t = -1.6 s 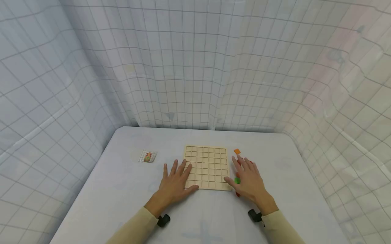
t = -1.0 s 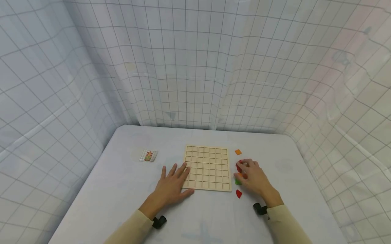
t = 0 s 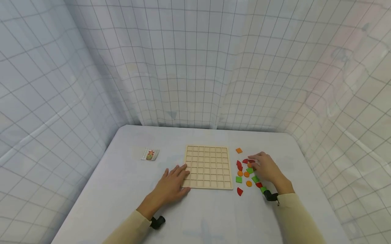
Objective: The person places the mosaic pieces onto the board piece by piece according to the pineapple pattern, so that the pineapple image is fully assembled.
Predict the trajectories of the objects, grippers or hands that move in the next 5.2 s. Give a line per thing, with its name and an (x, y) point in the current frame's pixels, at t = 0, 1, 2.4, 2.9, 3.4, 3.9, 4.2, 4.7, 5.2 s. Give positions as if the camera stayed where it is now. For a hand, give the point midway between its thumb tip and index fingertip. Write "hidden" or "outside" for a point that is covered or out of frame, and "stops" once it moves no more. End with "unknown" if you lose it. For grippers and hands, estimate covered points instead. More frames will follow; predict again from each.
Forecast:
red triangle mosaic piece: hidden hidden (260, 168) (252, 163) (237, 159) (218, 152) (212, 151) (208, 152) (207, 155)
right hand: (243, 162) (244, 164) (251, 171) (245, 166) (229, 160) (209, 154) (204, 152) (200, 152) (199, 153)

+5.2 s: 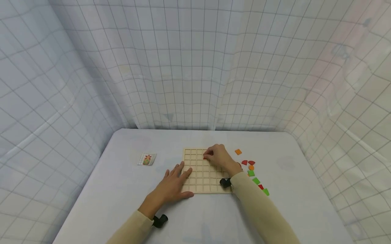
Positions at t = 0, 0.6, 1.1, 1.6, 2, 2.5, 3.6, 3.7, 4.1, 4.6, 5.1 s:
orange square mosaic piece: (238, 152) (238, 152) (238, 152) (238, 152) (238, 152) (237, 155) (229, 156) (226, 157) (215, 160) (208, 163) (205, 162)
right hand: (197, 156) (202, 155) (217, 154) (231, 153) (230, 153) (229, 155) (221, 157) (218, 157) (208, 160) (200, 164) (199, 164)

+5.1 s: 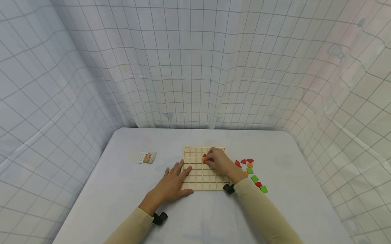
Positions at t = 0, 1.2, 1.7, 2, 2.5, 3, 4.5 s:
red quarter-circle mosaic piece: (238, 163) (238, 163) (238, 163) (237, 162) (237, 162) (232, 159) (211, 160)
right hand: (198, 162) (223, 160) (228, 164) (228, 163) (228, 162) (224, 158) (205, 158)

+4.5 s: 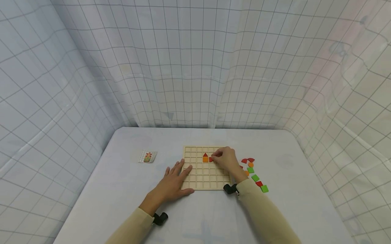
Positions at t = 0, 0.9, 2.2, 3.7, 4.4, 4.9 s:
red quarter-circle mosaic piece: (241, 167) (241, 167) (241, 167) (228, 162) (205, 158) (200, 159)
right hand: (205, 157) (211, 156) (233, 167) (222, 163) (200, 158) (194, 157)

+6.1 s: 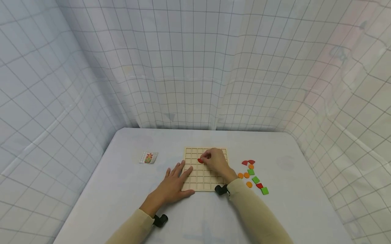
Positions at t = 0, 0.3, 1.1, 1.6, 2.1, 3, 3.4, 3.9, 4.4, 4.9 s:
orange round mosaic piece: (240, 175) (240, 175) (240, 175) (240, 175) (240, 175) (238, 173) (230, 169) (217, 167) (210, 167) (209, 168)
right hand: (195, 158) (199, 155) (221, 155) (231, 166) (234, 175) (231, 174) (223, 170) (211, 168) (204, 168) (202, 169)

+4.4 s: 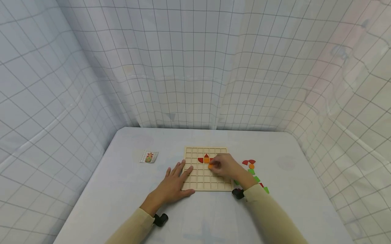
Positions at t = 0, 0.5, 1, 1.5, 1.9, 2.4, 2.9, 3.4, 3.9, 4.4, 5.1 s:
red quarter-circle mosaic piece: (245, 162) (245, 162) (245, 162) (245, 162) (245, 162) (245, 162) (245, 163) (243, 163) (238, 161) (229, 163) (215, 166)
right hand: (204, 167) (202, 169) (200, 167) (203, 166) (217, 163) (234, 163) (238, 165) (237, 165) (232, 162) (223, 164) (210, 166)

